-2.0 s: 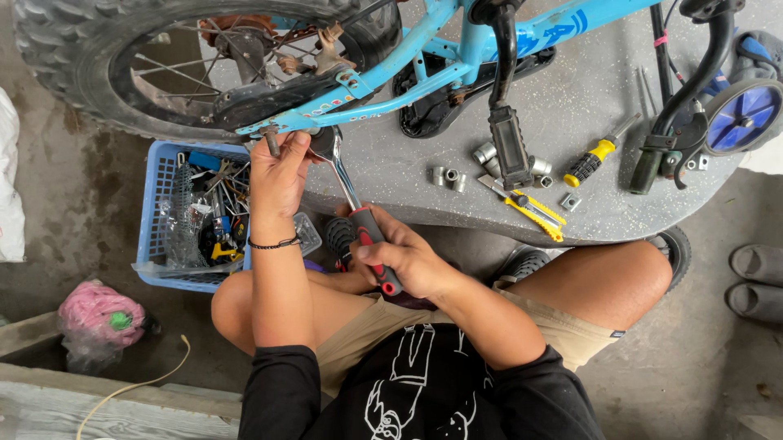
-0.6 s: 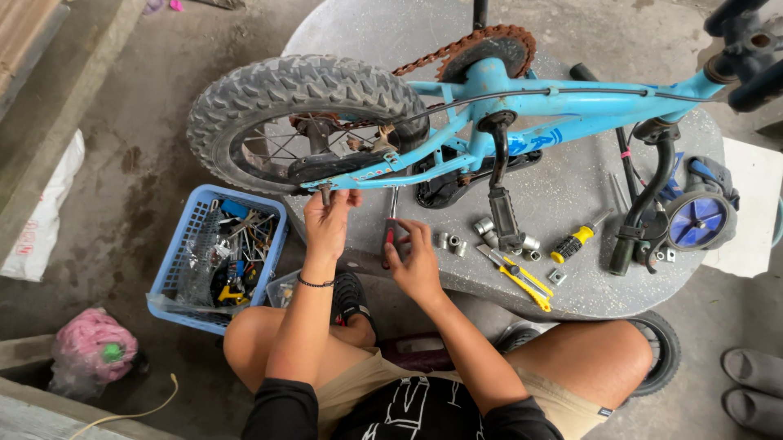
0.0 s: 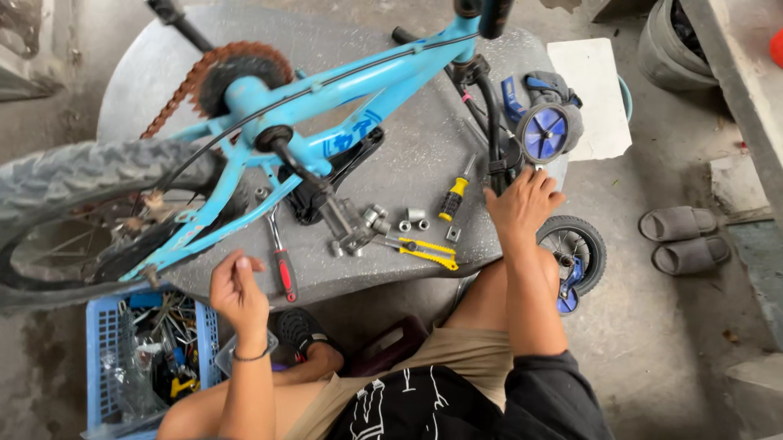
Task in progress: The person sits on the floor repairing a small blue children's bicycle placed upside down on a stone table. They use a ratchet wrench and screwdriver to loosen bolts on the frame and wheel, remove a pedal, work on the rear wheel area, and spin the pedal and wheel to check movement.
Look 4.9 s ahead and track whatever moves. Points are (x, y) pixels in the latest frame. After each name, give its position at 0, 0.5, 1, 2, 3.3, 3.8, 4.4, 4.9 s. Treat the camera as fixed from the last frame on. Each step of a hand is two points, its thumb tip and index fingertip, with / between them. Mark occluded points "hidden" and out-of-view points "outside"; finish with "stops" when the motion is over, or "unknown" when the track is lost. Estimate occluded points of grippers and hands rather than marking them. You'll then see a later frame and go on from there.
small blue children's bicycle: (288, 128) (288, 128) (288, 128) (285, 125) (304, 118) (302, 115) (309, 121) (309, 122)
left hand: (243, 261)/(241, 252) (247, 285)/(245, 274) (172, 315)/(170, 305) (54, 230)/outside (292, 322)/(287, 302) (151, 312)/(129, 305) (128, 347)/(128, 348) (280, 331)/(274, 311)
right hand: (486, 189)/(528, 171) (485, 192)/(525, 177) (527, 175)/(530, 177) (485, 189)/(522, 168) (489, 194)/(510, 192) (510, 185)/(519, 175) (491, 191)/(519, 182) (487, 205)/(525, 195)

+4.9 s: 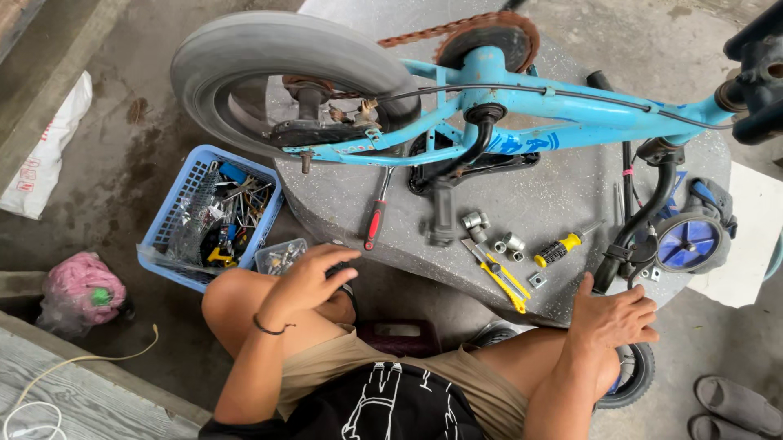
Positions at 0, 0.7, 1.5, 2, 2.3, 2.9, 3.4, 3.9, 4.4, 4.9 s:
small blue children's bicycle: (489, 112) (491, 107) (488, 108) (481, 108) (481, 106) (492, 104) (497, 98) (494, 101) (482, 120) (475, 130)
left hand: (356, 274)/(359, 253) (362, 288)/(367, 267) (241, 152)/(248, 158) (334, 232)/(329, 223) (340, 243)/(338, 232) (412, 184)/(393, 177) (393, 160)/(398, 160) (388, 154)/(395, 156) (387, 156)/(391, 153) (384, 162)/(387, 157)
right hand: (587, 277)/(635, 291) (615, 275)/(641, 279) (608, 272)/(643, 273) (586, 272)/(641, 288) (589, 270)/(621, 287) (514, 222)/(531, 206) (482, 198)/(506, 180) (424, 213)/(451, 195) (509, 272)/(563, 248) (561, 314)/(627, 332)

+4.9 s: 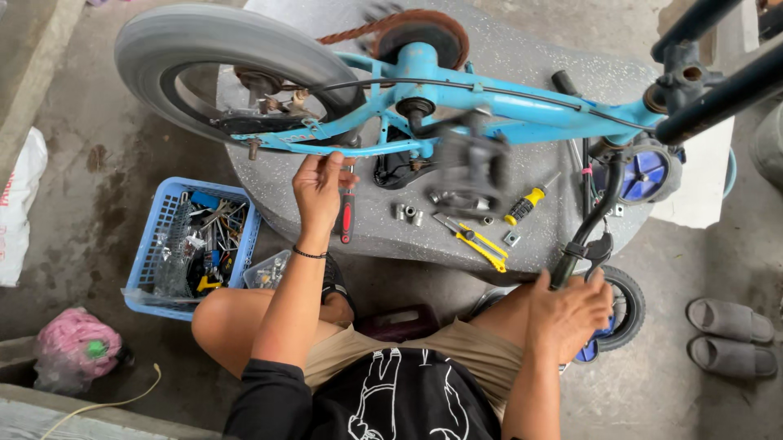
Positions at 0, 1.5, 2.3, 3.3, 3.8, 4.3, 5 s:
ratchet wrench with red and black handle: (349, 198) (349, 198) (349, 198) (345, 188) (339, 183) stops
small blue children's bicycle: (421, 108) (409, 104) (404, 44) (399, 44) (399, 44) (399, 44) (417, 44)
left hand: (338, 154)/(341, 149) (313, 137)/(308, 122) (326, 94)/(314, 84) (348, 221)/(329, 196) (344, 218)/(324, 194) (378, 233)/(384, 228) (376, 159)/(353, 143)
right hand: (539, 267)/(599, 269) (544, 274)/(595, 264) (589, 207)/(619, 191) (608, 226)/(616, 223) (598, 222)/(602, 220) (549, 242)/(546, 234) (544, 232)/(540, 225)

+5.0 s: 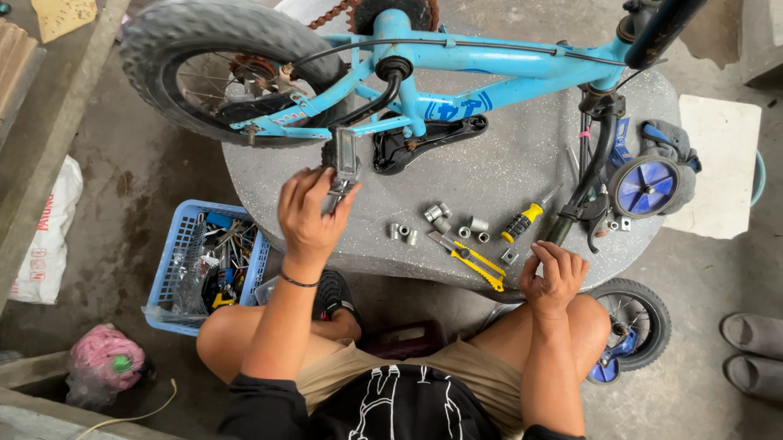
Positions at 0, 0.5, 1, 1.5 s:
left hand: (358, 184)/(331, 171) (442, 182)/(455, 158) (343, 155)/(318, 145) (433, 253)/(434, 246)

